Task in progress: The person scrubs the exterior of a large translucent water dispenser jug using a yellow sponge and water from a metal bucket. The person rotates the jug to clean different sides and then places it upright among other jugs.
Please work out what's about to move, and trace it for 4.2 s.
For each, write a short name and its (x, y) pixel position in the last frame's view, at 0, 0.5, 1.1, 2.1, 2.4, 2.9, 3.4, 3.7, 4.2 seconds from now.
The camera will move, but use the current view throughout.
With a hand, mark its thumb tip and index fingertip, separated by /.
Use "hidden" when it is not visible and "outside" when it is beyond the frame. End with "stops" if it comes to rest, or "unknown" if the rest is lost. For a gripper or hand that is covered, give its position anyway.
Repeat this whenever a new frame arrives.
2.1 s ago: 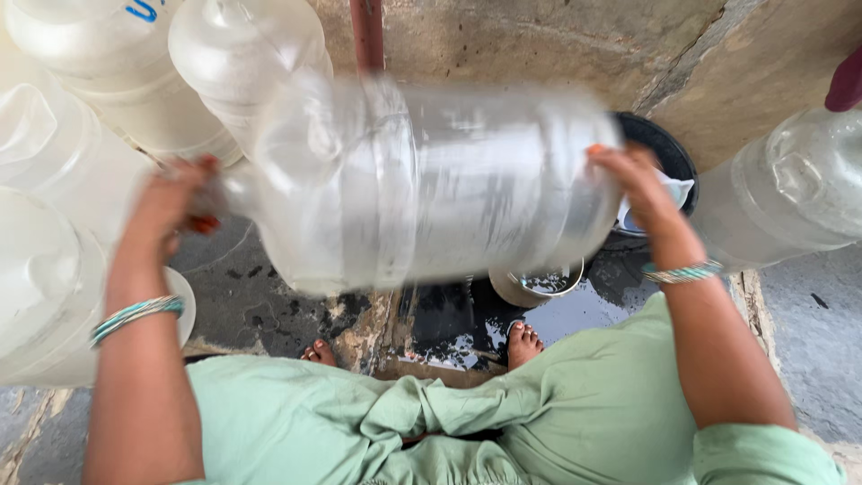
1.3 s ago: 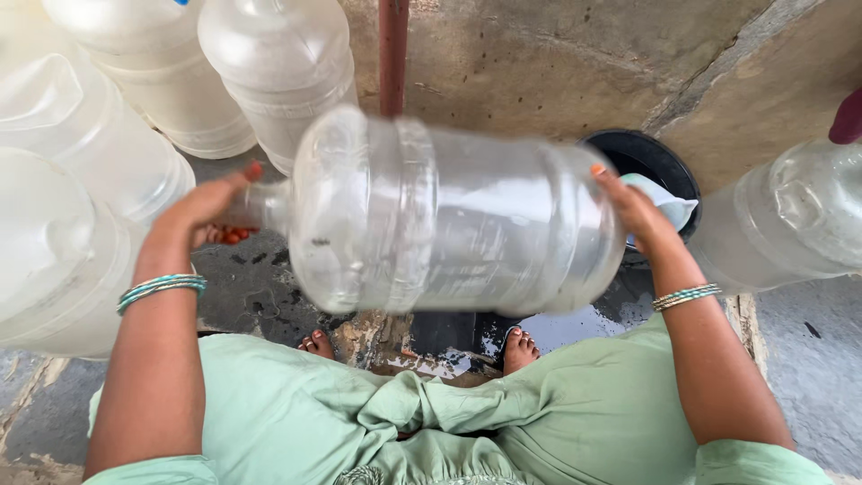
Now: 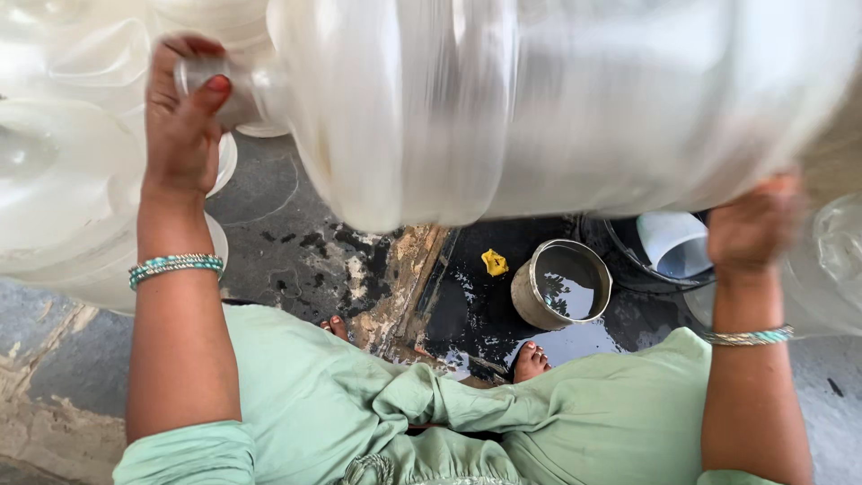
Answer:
large translucent water jug: (539, 88) (510, 148) (569, 77) (541, 106) (548, 132) (513, 139) (536, 131) (471, 241) (532, 140)
left hand: (226, 85)/(217, 60) (262, 113)/(275, 118) (225, 82)/(212, 72) (236, 88)/(231, 83) (263, 106)/(266, 108) (287, 110)/(284, 97) (259, 106)/(270, 119) (301, 166)/(295, 186) (230, 101)/(229, 130)
right hand: (813, 190)/(754, 139) (743, 185)/(691, 162) (834, 226)/(790, 171) outside/(811, 150) (802, 193)/(760, 147) (710, 187)/(700, 165) (773, 186)/(741, 149) (615, 212)/(610, 241) (788, 193)/(770, 152)

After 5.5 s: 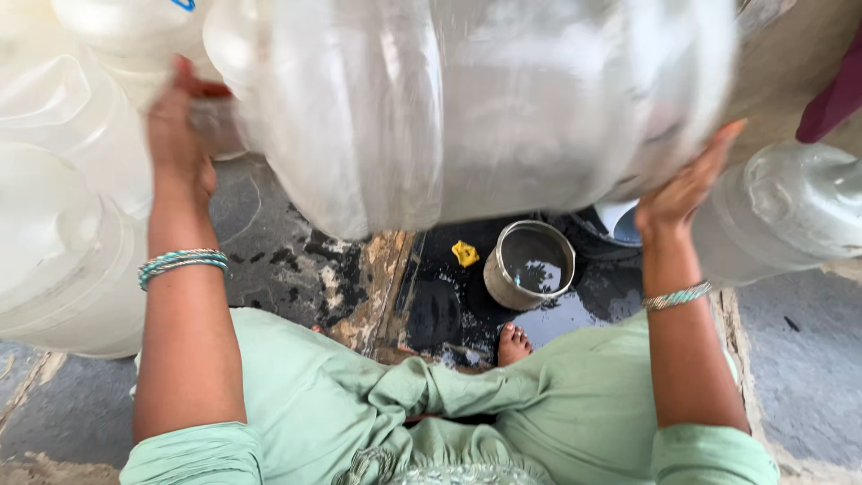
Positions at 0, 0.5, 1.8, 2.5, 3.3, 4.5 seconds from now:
large translucent water jug: (478, 101) (455, 100) (491, 109) (424, 167) (431, 166) (432, 213)
left hand: (174, 64)/(214, 97) (138, 71)/(157, 81) (134, 82)/(160, 78) (211, 119)/(209, 131) (200, 106)/(221, 145) (241, 161)/(237, 189)
right hand: (730, 151)/(736, 118) (654, 148)/(659, 111) (683, 132)/(680, 95) (581, 161)/(583, 163) (610, 146)/(580, 145) (567, 171)/(578, 187)

